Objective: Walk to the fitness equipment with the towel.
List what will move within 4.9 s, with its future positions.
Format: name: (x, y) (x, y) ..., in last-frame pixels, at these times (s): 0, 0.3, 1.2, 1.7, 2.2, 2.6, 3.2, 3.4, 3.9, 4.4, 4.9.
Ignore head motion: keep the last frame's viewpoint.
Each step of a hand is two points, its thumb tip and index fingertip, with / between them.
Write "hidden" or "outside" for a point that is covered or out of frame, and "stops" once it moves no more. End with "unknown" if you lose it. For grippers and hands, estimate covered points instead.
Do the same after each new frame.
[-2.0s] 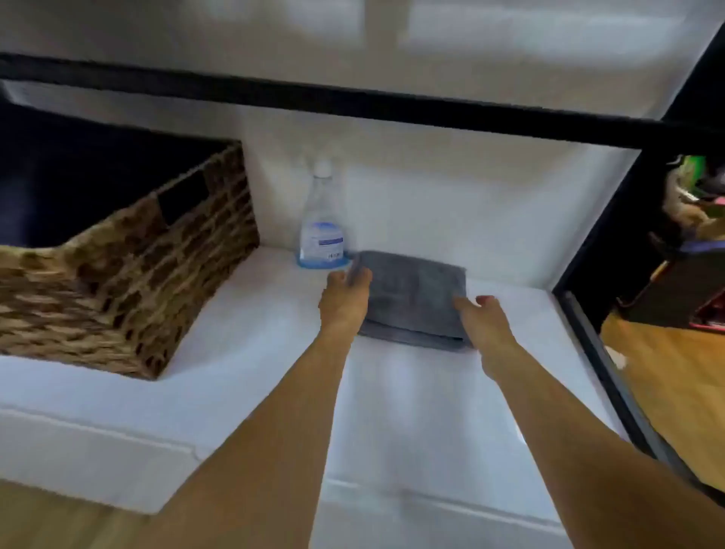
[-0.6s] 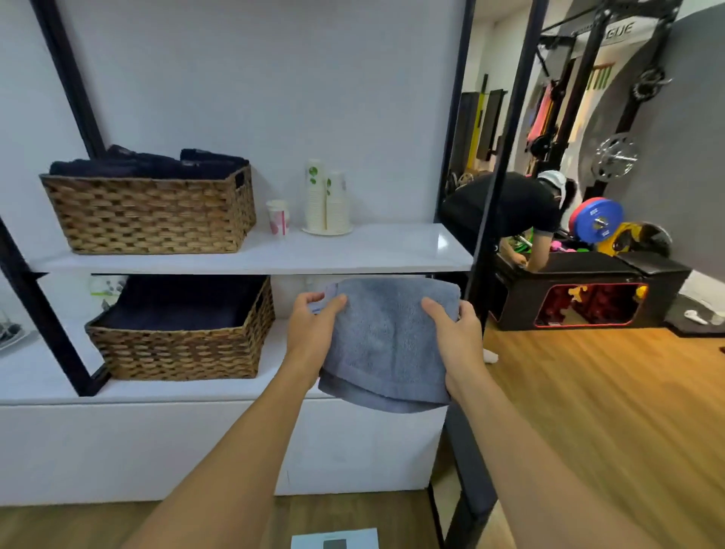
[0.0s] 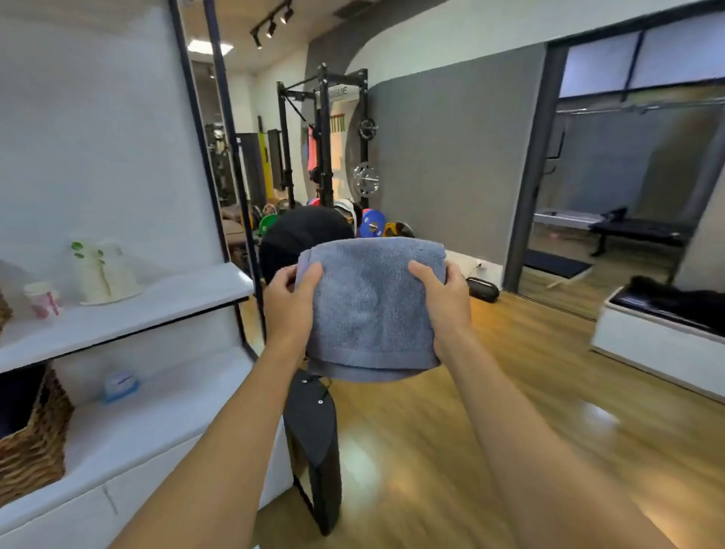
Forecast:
folded grey-blue towel: (372, 309) (517, 310) (620, 219) (608, 200) (595, 188) (607, 178) (620, 174) (632, 173) (648, 171) (647, 173) (646, 177)
left hand: (315, 262)/(312, 264) (461, 256)/(456, 259) (590, 195)/(585, 196) (588, 183)/(584, 184) (581, 177)/(578, 177) (595, 169)/(593, 170) (611, 166)/(609, 166) (623, 166)/(621, 166) (639, 166)/(638, 166) (638, 167)/(636, 168) (637, 172)/(636, 172)
right hand: (412, 260)/(418, 262) (571, 266)/(575, 274) (652, 199)/(659, 201) (630, 185)/(636, 187) (610, 178)/(614, 178) (620, 170)/(624, 171) (631, 167)/(634, 168) (643, 166)/(646, 168) (659, 165)/(661, 166) (656, 166)/(659, 168) (653, 172)/(656, 172)

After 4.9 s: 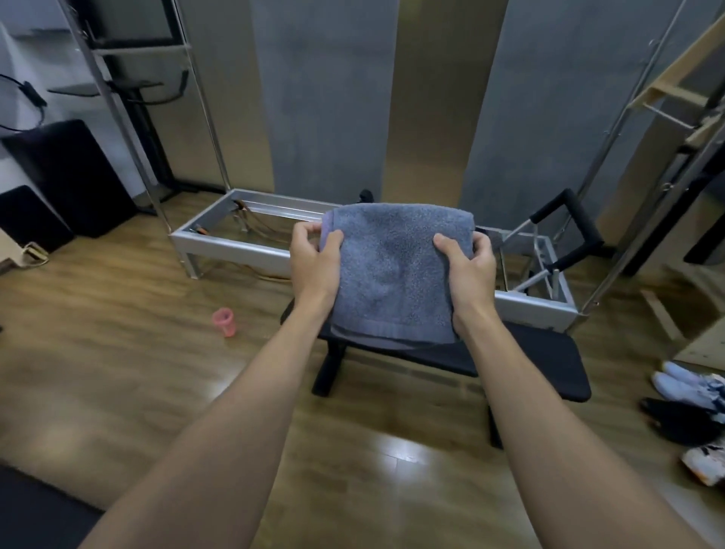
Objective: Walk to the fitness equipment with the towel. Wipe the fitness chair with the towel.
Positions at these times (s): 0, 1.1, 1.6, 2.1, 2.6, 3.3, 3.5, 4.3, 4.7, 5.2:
folded grey-blue towel: (397, 275) (334, 302) (332, 304) (331, 308) (327, 294) (307, 315) (316, 319) (340, 315) (344, 321) (359, 294)
left hand: (336, 231)/(328, 230) (313, 289)/(310, 284) (317, 293)/(315, 284) (303, 288)/(305, 285) (296, 278)/(303, 277) (294, 286)/(299, 287) (306, 287)/(310, 287) (319, 282)/(321, 281) (333, 283)/(336, 285) (334, 281)/(335, 282)
right hand: (438, 233)/(451, 236) (346, 285)/(354, 283) (345, 297)/(353, 290) (311, 302)/(322, 295) (312, 284)/(317, 283) (290, 308)/(295, 308) (301, 310)/(306, 312) (327, 305)/(333, 305) (332, 308)/(337, 310) (347, 282)/(353, 283)

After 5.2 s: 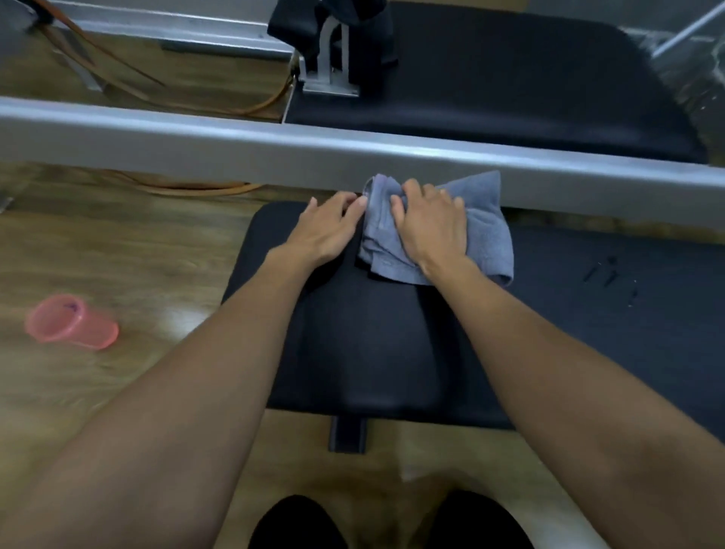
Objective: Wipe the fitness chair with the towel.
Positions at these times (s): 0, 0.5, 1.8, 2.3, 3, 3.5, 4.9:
folded grey-blue towel: (439, 230) (523, 385) (588, 352) (564, 262) (635, 302) (647, 293) outside
left hand: (360, 199)/(355, 198) (447, 221)/(434, 224) (506, 211)/(473, 225) (510, 207)/(477, 228) (580, 198)/(539, 237) (583, 210)/(535, 237) (690, 247)/(658, 239)
right hand: (398, 197)/(412, 195) (471, 347)/(480, 336) (542, 304)/(543, 306) (523, 229)/(530, 229) (598, 256)/(598, 264) (613, 251)/(608, 254) (710, 327)/(701, 327)

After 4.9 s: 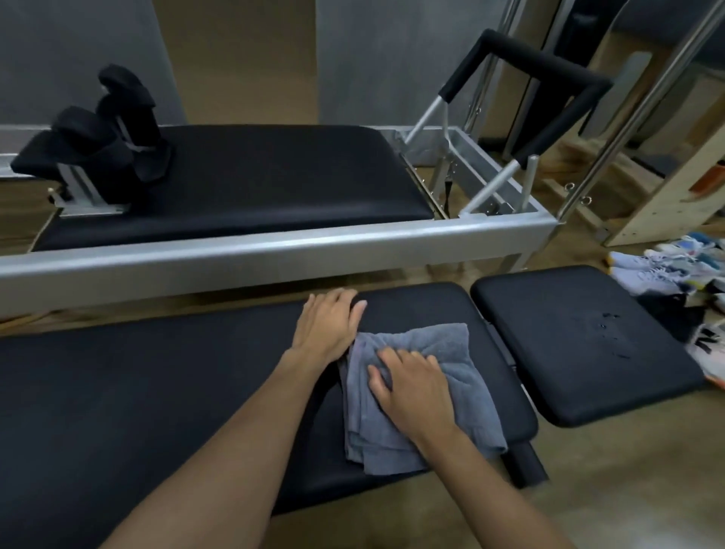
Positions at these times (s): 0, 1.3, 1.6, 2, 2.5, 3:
folded grey-blue towel: (421, 396) (498, 383) (458, 293) (514, 309) (588, 330) (583, 332)
left hand: (359, 300)/(352, 296) (403, 275)/(394, 295) (396, 258)/(395, 275) (465, 250)/(465, 252) (500, 265)/(492, 267) (499, 276)/(487, 275)
right hand: (373, 366)/(379, 365) (461, 352)/(466, 351) (424, 266)/(432, 274) (490, 273)/(499, 283) (532, 313)/(535, 298) (539, 302)/(549, 314)

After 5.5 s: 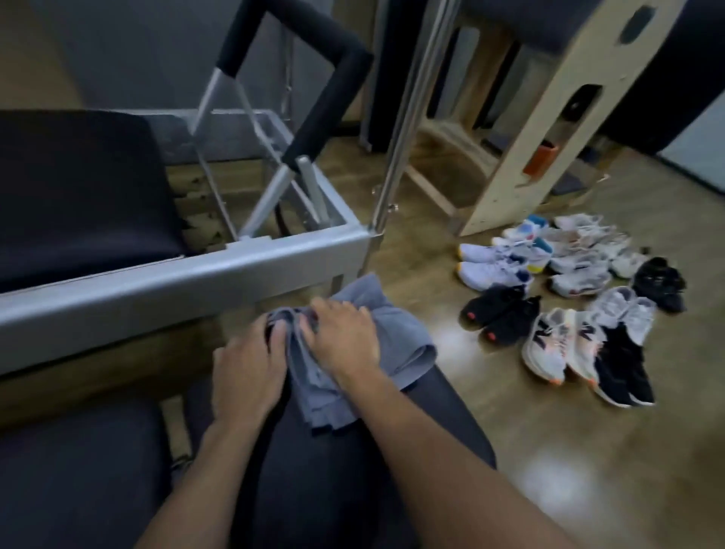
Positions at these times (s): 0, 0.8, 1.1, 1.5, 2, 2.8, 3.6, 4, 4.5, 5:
folded grey-blue towel: (353, 351) (365, 347) (391, 386) (439, 485) (386, 324) (478, 486) (389, 452) (341, 355) (320, 460) (288, 405)
left hand: (302, 328)/(294, 328) (280, 316)/(279, 332) (304, 343)/(289, 330) (341, 351)/(332, 341) (331, 309)/(301, 292) (398, 438)/(400, 403) (335, 399)/(314, 370) (300, 312)/(293, 300) (226, 389)/(237, 390) (172, 334)/(193, 346)
right hand: (303, 313)/(320, 323) (312, 315)/(331, 324) (329, 357)/(346, 366) (380, 445)/(399, 453) (330, 293)/(343, 289) (428, 425)/(432, 447) (388, 391)/(378, 348) (383, 296)/(379, 277) (262, 455)/(269, 406) (218, 381)/(248, 372)

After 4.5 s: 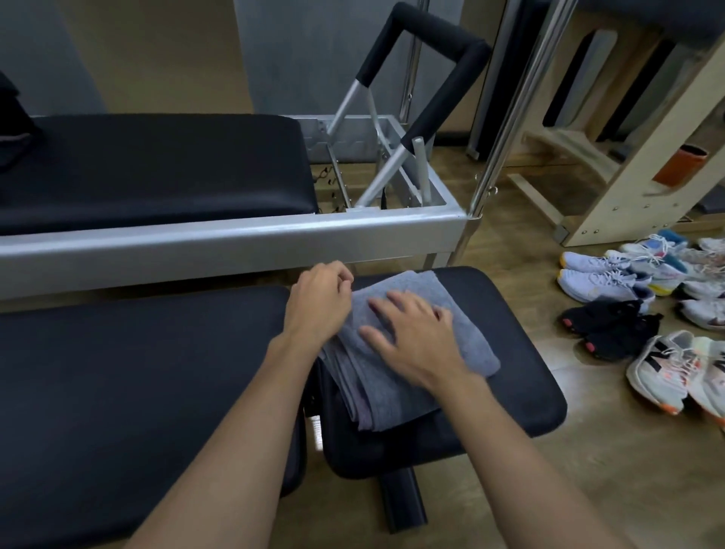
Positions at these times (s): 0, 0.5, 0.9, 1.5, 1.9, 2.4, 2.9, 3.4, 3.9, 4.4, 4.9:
folded grey-blue towel: (406, 349) (385, 313) (381, 314) (395, 335) (401, 306) (461, 370) (452, 294) (509, 368) (472, 278) (331, 339) (265, 341)
left hand: (346, 279)/(353, 284) (313, 245)/(321, 263) (303, 265)/(310, 270) (324, 249)/(332, 279) (318, 248)/(324, 262) (401, 250)/(402, 271) (381, 230)/(383, 242) (418, 257)/(413, 283) (419, 254)/(410, 263) (278, 292)/(280, 259) (168, 313)/(178, 314)
right hand: (365, 327)/(372, 304) (338, 282)/(357, 285) (339, 296)/(356, 298) (356, 302)/(373, 309) (371, 283)/(385, 289) (427, 336)/(442, 350) (423, 267)/(435, 278) (478, 331)/(491, 345) (449, 247)/(459, 258) (304, 290)/(313, 308) (211, 324)/(241, 315)

